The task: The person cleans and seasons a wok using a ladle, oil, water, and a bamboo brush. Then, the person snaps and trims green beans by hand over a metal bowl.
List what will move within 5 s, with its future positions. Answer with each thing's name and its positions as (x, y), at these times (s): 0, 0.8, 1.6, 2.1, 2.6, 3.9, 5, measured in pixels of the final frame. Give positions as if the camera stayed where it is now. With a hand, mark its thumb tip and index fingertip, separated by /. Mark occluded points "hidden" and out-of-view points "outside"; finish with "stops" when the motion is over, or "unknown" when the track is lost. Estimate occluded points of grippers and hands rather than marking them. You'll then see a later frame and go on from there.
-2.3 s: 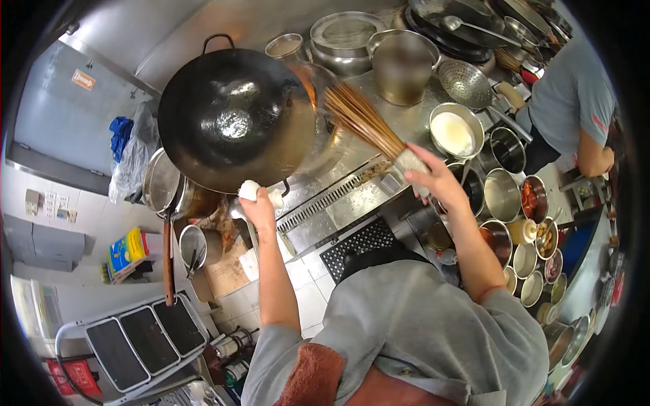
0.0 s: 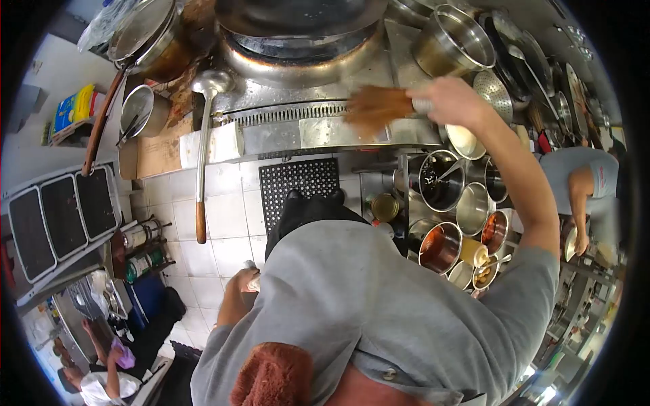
bamboo wok brush: (388, 106) (393, 67) (330, 103) (368, 92) (396, 81) (392, 87) (392, 87)
small white cloth: (252, 277) (249, 256) (245, 235) (249, 237) (235, 244) (185, 145) (176, 157)
long steel ladle with wooden handle: (203, 152) (203, 152) (203, 152) (203, 152) (203, 152) (229, 137) outside
left hand: (258, 274)/(258, 275) (245, 249)/(245, 250) (240, 232)/(240, 230) (244, 233)/(241, 231) (235, 237)/(235, 238) (169, 153)/(167, 150) (178, 156)/(168, 147)
right hand: (438, 106)/(414, 89) (440, 89)/(415, 68) (373, 119)/(358, 92) (402, 127)/(398, 97) (402, 108)/(411, 99) (244, 198)/(251, 190) outside

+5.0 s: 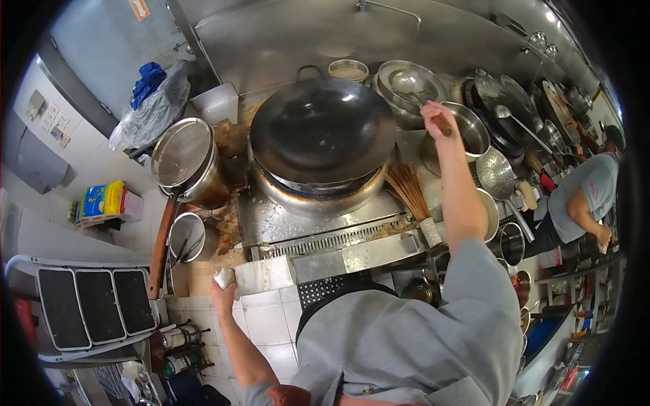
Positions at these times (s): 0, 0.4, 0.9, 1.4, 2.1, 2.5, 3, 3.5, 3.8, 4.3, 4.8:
long steel ladle with wooden handle: (431, 110) (430, 133) (372, 192) (378, 234) (378, 234) hidden hidden hidden hidden hidden hidden
left hand: (234, 283)/(223, 274) (226, 287)/(212, 280) (267, 346)/(265, 346) (302, 324)/(299, 323) outside outside outside outside outside outside outside
right hand: (431, 101)/(430, 104) (448, 139)/(427, 137) (376, 233)/(381, 221) (388, 370)/(399, 360) outside outside outside outside outside outside outside

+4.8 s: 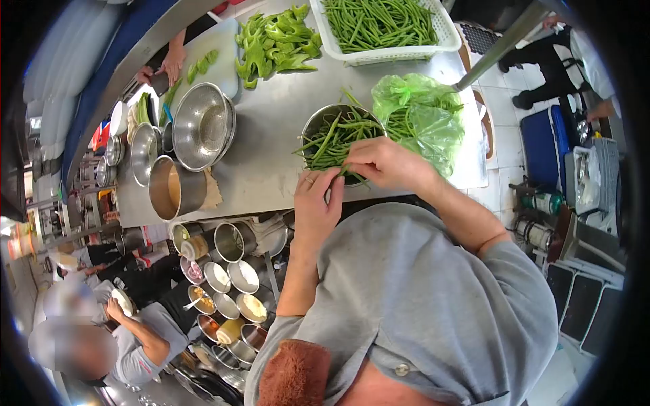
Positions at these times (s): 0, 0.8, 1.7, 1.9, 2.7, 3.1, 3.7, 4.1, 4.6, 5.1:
handful of green beans: (333, 173) (308, 198) (351, 166) (341, 173) (318, 169) (325, 176) (299, 195) (340, 147) (353, 157) (332, 172)
left hand: (339, 182)/(337, 171) (319, 191)/(311, 194) (343, 175)/(344, 166) (338, 182)/(339, 172) (319, 169)/(323, 161) (327, 175)/(331, 168) (306, 188)/(309, 184) (353, 144)/(349, 128) (356, 156)/(353, 150) (339, 164)/(340, 157)
right hand: (355, 165)/(346, 158) (341, 143)/(338, 141) (375, 161)/(377, 158) (367, 167)/(371, 165) (347, 169)/(342, 164) (352, 176)/(349, 173) (369, 126)/(362, 121) (374, 134)/(364, 127) (359, 139)/(358, 141) (348, 155)/(344, 155)

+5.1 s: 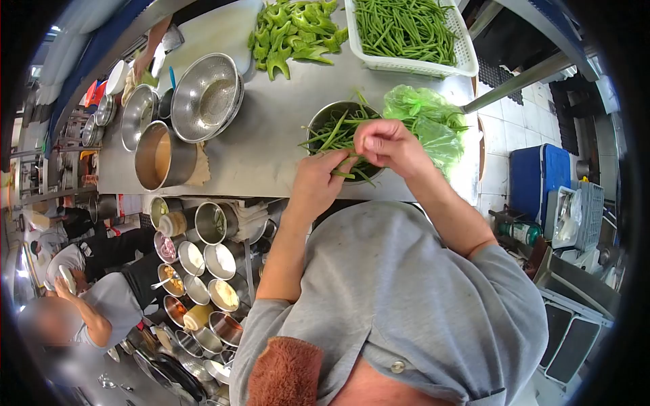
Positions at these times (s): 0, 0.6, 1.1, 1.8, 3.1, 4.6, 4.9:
handful of green beans: (342, 164) (299, 155) (301, 164) (338, 160) (316, 140) (334, 147) (318, 148)
left hand: (350, 158)/(352, 152) (300, 143)/(313, 143) (293, 140)/(303, 152) (350, 155)/(348, 148) (323, 131)/(330, 132) (347, 141)/(352, 136) (324, 137)/(331, 136)
right hand: (362, 151)/(358, 150) (358, 154)/(355, 156) (366, 137)/(362, 135) (373, 149)/(368, 148) (362, 138)/(359, 128) (359, 150)/(356, 143) (368, 154)/(365, 151)

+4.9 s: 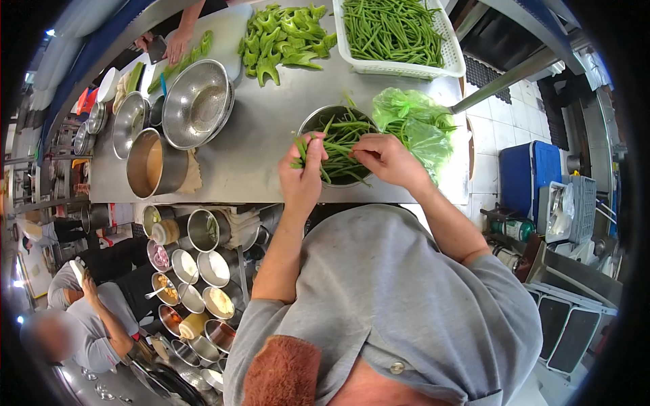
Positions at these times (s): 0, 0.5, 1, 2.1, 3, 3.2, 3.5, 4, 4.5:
handful of green beans: (309, 151) (330, 166) (342, 188) (354, 162) (315, 142) (313, 141) (315, 141) (283, 133) (315, 142)
left hand: (315, 140)/(322, 139) (338, 164)/(336, 154) (349, 185)/(351, 176) (366, 164)/(365, 149) (329, 139)/(335, 138) (323, 138)/(329, 137) (325, 137)/(330, 136) (286, 126)/(294, 126) (332, 141)/(335, 141)
right hand: (358, 156)/(356, 153) (358, 154)/(348, 142) (365, 178)/(359, 174) (379, 154)/(376, 148) (364, 142)/(358, 134) (359, 149)/(356, 147) (357, 150)/(354, 148) (350, 161)/(342, 150) (352, 128)/(353, 121)

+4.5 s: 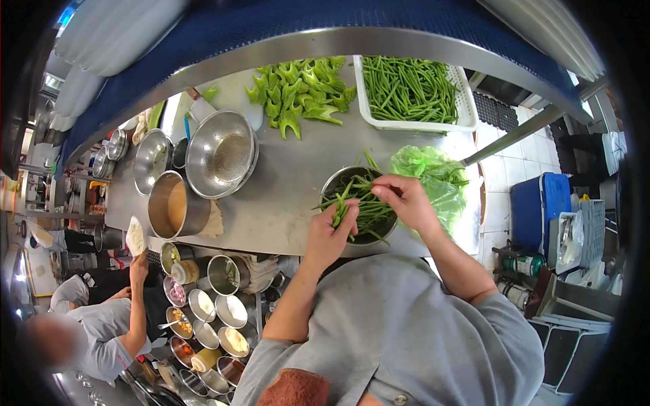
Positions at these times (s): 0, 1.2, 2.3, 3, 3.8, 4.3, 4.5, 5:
handful of green beans: (338, 208) (328, 213) (340, 217) (343, 207) (316, 213) (307, 215) (303, 217) (299, 230)
left hand: (354, 209)/(356, 207) (341, 205)/(350, 202) (355, 214)/(355, 213) (361, 211)/(363, 221) (321, 204)/(331, 199) (306, 204)/(320, 202) (305, 205)/(319, 205) (308, 223)/(321, 224)
right hand: (373, 196)/(374, 189) (373, 201)/(374, 205) (375, 196)/(375, 191) (374, 191)/(373, 187) (370, 210)/(366, 211) (384, 194)/(383, 193) (364, 216)/(362, 212) (355, 237)/(356, 239)

